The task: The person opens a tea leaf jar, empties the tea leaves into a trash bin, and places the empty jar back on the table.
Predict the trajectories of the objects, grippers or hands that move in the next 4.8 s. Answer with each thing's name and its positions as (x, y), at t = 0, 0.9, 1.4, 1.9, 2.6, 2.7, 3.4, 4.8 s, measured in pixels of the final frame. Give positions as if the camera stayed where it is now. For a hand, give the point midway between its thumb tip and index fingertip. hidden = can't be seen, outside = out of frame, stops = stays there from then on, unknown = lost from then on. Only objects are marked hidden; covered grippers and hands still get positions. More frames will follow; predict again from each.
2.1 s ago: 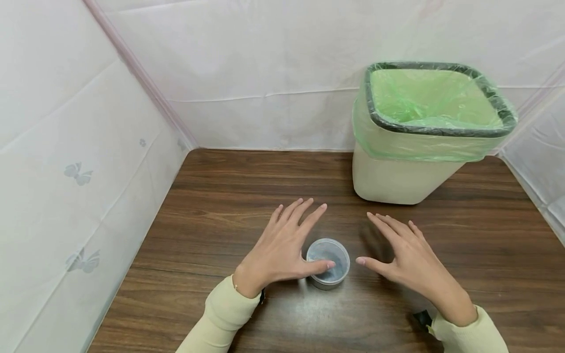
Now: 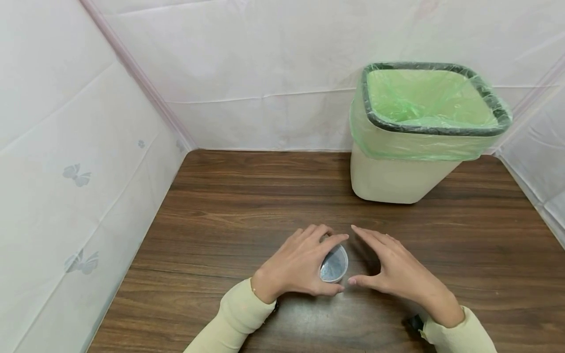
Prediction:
clear plastic jar of tea leaves: (328, 268) (331, 264) (345, 259) (350, 254) (349, 252) (349, 252) (354, 257) (357, 255)
clear round jar lid: (327, 260) (329, 257) (334, 251) (333, 248) (337, 246) (337, 246) (341, 253) (345, 250)
left hand: (339, 263) (338, 259) (339, 252) (337, 247) (342, 245) (342, 244) (353, 252) (354, 243)
right hand: (345, 255) (338, 258) (336, 255) (334, 253) (328, 256) (329, 256) (335, 261) (335, 257)

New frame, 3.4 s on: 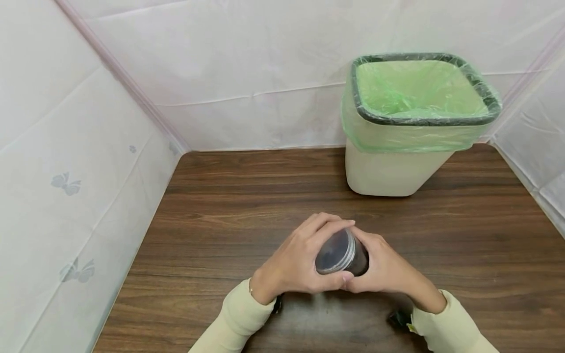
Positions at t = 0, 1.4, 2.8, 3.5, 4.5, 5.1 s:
clear plastic jar of tea leaves: (348, 255) (351, 252) (351, 249) (354, 252) (351, 241) (349, 241)
clear round jar lid: (335, 251) (338, 248) (336, 244) (340, 250) (337, 233) (334, 233)
left hand: (348, 250) (347, 240) (348, 241) (355, 253) (348, 225) (345, 224)
right hand: (330, 259) (330, 255) (332, 253) (334, 262) (335, 237) (333, 237)

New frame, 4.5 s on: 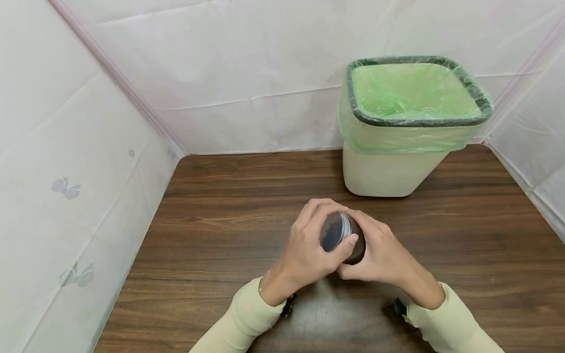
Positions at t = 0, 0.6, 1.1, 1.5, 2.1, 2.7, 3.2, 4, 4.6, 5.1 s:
clear plastic jar of tea leaves: (349, 241) (346, 241) (347, 242) (349, 243) (353, 247) (355, 255) (351, 246) stops
clear round jar lid: (335, 233) (331, 233) (332, 234) (334, 235) (337, 242) (338, 255) (336, 240) (334, 237) (334, 238) (336, 243)
left hand: (345, 225) (342, 224) (344, 226) (345, 228) (348, 240) (354, 257) (347, 234) (345, 229) (345, 232) (349, 243)
right hand: (333, 237) (331, 237) (331, 238) (331, 240) (332, 255) (337, 270) (330, 250) (331, 246) (330, 246) (334, 254)

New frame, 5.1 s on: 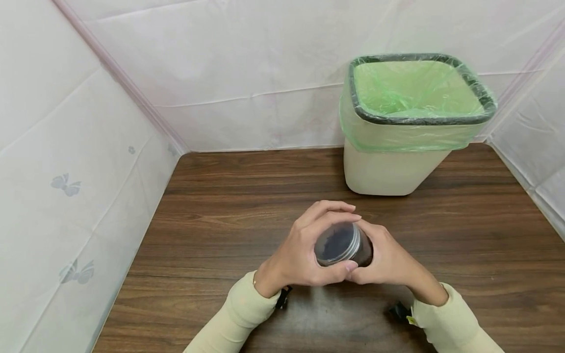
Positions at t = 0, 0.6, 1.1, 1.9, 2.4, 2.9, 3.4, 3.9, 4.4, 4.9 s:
left hand: (351, 241) (357, 254) (355, 242) (349, 227) (351, 231) (352, 237) (360, 257) (359, 247) (354, 234) (351, 231)
right hand: (335, 253) (339, 264) (336, 260) (333, 242) (335, 242) (336, 245) (336, 259) (337, 257) (334, 250) (337, 247)

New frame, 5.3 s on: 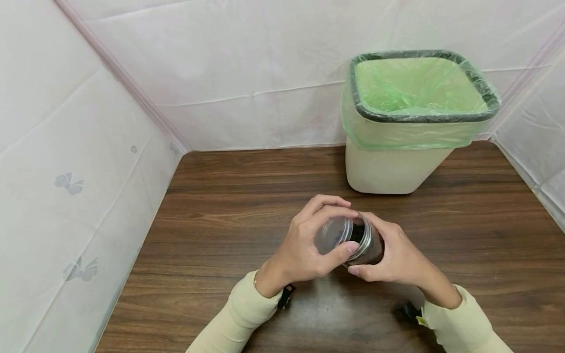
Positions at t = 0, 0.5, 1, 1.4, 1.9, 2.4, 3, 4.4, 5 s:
clear plastic jar of tea leaves: (362, 241) (366, 237) (370, 233) (372, 230) (373, 228) (374, 227) (379, 225) (387, 223) (390, 222)
clear round jar lid: (334, 235) (332, 233) (330, 233) (329, 233) (328, 231) (326, 232) (324, 231) (322, 238) (322, 243)
left hand: (350, 230) (349, 232) (348, 234) (346, 233) (344, 233) (340, 233) (337, 235) (328, 242) (325, 247)
right hand: (341, 244) (347, 240) (351, 235) (356, 233) (359, 231) (361, 230) (366, 229) (374, 227) (378, 226)

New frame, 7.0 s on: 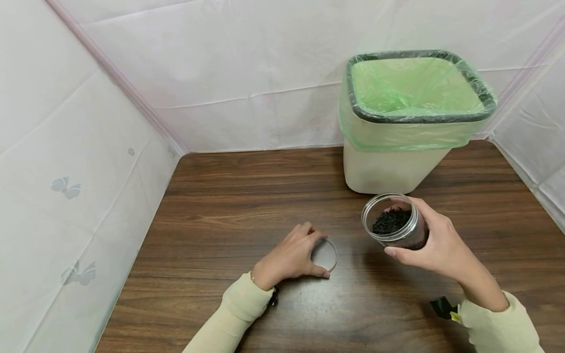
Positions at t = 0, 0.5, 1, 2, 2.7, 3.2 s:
clear plastic jar of tea leaves: (395, 223) (398, 221) (403, 218) (412, 210) (418, 208) (425, 205)
left hand: (322, 257) (324, 241) (328, 228) (332, 211) (332, 206) (333, 203)
right hand: (383, 225) (386, 223) (390, 222) (406, 211) (415, 209) (421, 207)

